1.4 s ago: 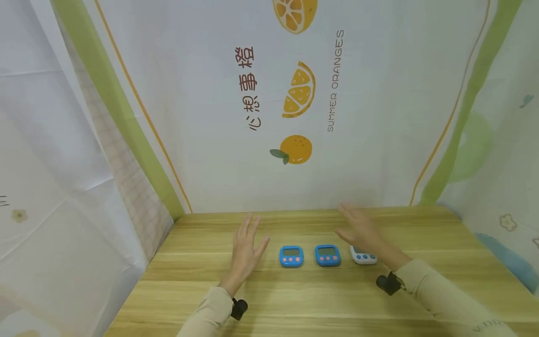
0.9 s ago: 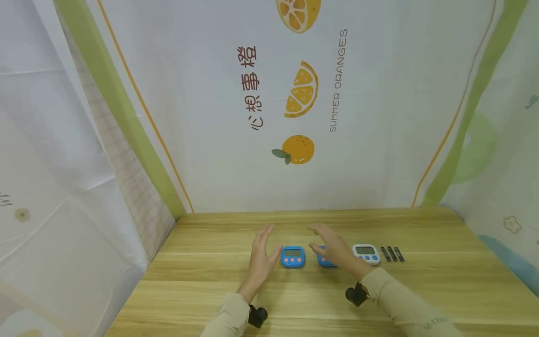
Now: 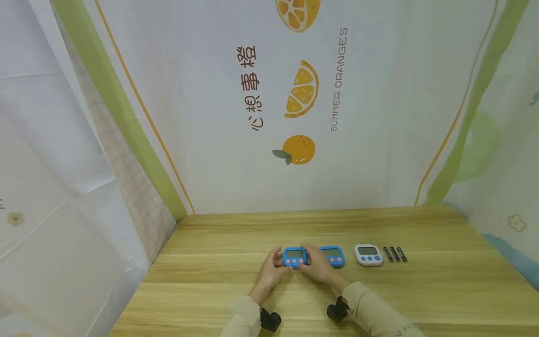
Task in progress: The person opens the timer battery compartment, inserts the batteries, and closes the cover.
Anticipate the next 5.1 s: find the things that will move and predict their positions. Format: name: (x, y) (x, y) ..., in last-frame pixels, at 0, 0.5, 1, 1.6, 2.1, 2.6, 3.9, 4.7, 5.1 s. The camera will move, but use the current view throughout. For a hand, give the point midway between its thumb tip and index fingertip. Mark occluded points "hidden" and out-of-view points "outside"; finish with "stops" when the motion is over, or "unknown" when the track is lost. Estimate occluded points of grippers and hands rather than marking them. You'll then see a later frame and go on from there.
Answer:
blue digital timer: (294, 257) (294, 258) (292, 260) (296, 253) (304, 246) (306, 239) (303, 230) (297, 238) (299, 236)
blue battery cover: hidden hidden hidden hidden hidden hidden (303, 221) (306, 235) (308, 235)
left hand: (283, 259) (283, 260) (282, 263) (284, 256) (290, 250) (291, 243) (287, 234) (287, 229) (286, 227)
right hand: (295, 256) (296, 259) (294, 261) (298, 253) (306, 247) (312, 240) (309, 234) (302, 232) (303, 231)

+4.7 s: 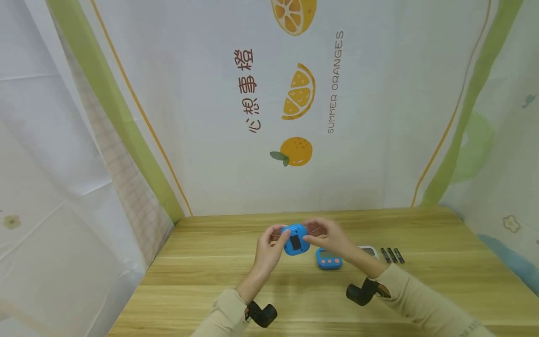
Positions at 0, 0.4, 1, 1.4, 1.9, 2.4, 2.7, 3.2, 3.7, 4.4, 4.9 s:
blue digital timer: (295, 240) (296, 237) (298, 233) (298, 233) (302, 235) (300, 233) (297, 231) (296, 230) (295, 232) (278, 230) (275, 231)
blue battery cover: (303, 236) (306, 236) (307, 231) (308, 231) (312, 233) (310, 232) (308, 229) (309, 229) (310, 230) (307, 230) (293, 262)
left hand: (284, 230) (284, 228) (287, 229) (286, 230) (290, 230) (287, 229) (285, 227) (284, 226) (283, 226) (266, 226) (262, 227)
right hand: (300, 233) (301, 232) (302, 225) (302, 225) (304, 228) (302, 227) (300, 224) (301, 224) (303, 226) (300, 226) (286, 258)

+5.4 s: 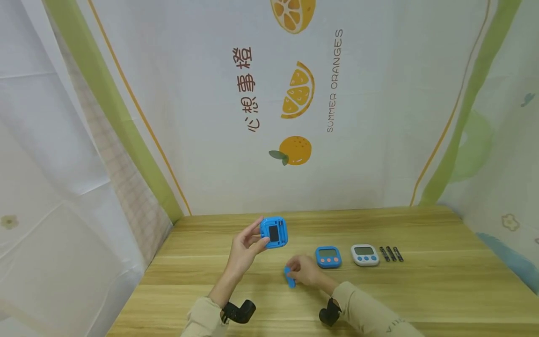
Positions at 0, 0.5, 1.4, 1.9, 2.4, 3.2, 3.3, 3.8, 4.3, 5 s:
black AAA battery: (398, 254) (398, 254) (398, 254) (398, 254) (398, 254) (399, 253) (399, 253) (403, 252) (402, 238) (346, 222)
right hand: (283, 274) (283, 279) (308, 246) (367, 228) (398, 248) (394, 256) (394, 257) (398, 255) (397, 238) (341, 224)

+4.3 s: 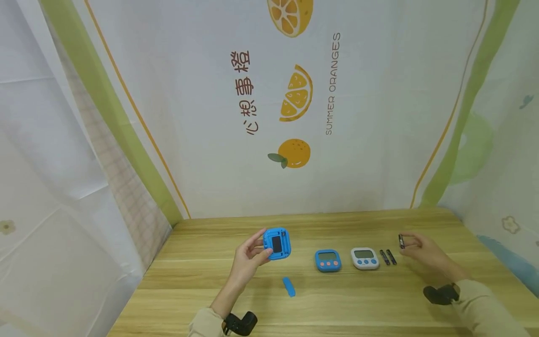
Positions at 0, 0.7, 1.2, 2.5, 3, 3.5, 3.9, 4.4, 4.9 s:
blue digital timer: (276, 243) (278, 242) (281, 242) (282, 242) (284, 243) (284, 243) (285, 244) (288, 247) (288, 248)
black AAA battery: (402, 242) (344, 225) (306, 237) (293, 243) (293, 241) (293, 241) (294, 242) (296, 245) (297, 245)
left hand: (265, 240) (264, 239) (268, 238) (271, 238) (272, 239) (272, 240) (272, 240) (275, 243) (276, 244)
right hand: (397, 241) (340, 227) (301, 238) (288, 248) (288, 246) (292, 244) (292, 239) (290, 245) (292, 246)

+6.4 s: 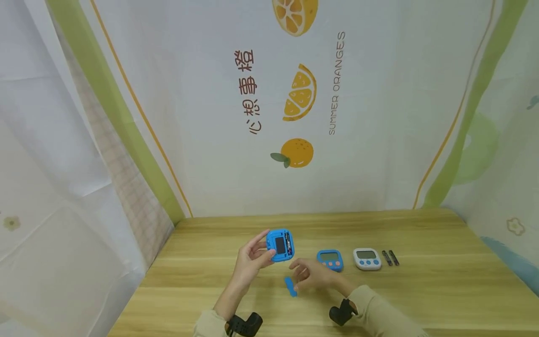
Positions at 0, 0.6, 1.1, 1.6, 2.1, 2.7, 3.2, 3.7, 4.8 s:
blue battery cover: (291, 286) (290, 286) (294, 287) (296, 288) (297, 277) (298, 259) (292, 245) (290, 247) (292, 250)
right hand: (288, 278) (285, 287) (289, 288) (289, 283) (290, 271) (291, 251) (286, 238) (283, 239) (287, 247)

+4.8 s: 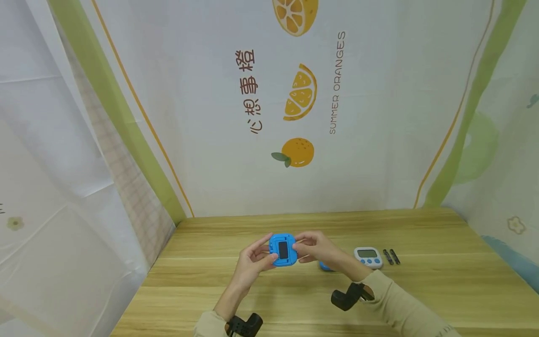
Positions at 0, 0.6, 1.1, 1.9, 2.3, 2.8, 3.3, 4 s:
blue digital timer: (283, 250) (283, 251) (282, 245) (283, 242) (285, 238) (286, 241) (283, 240) (280, 254)
blue battery cover: (293, 248) (293, 251) (292, 243) (288, 235) hidden hidden hidden hidden

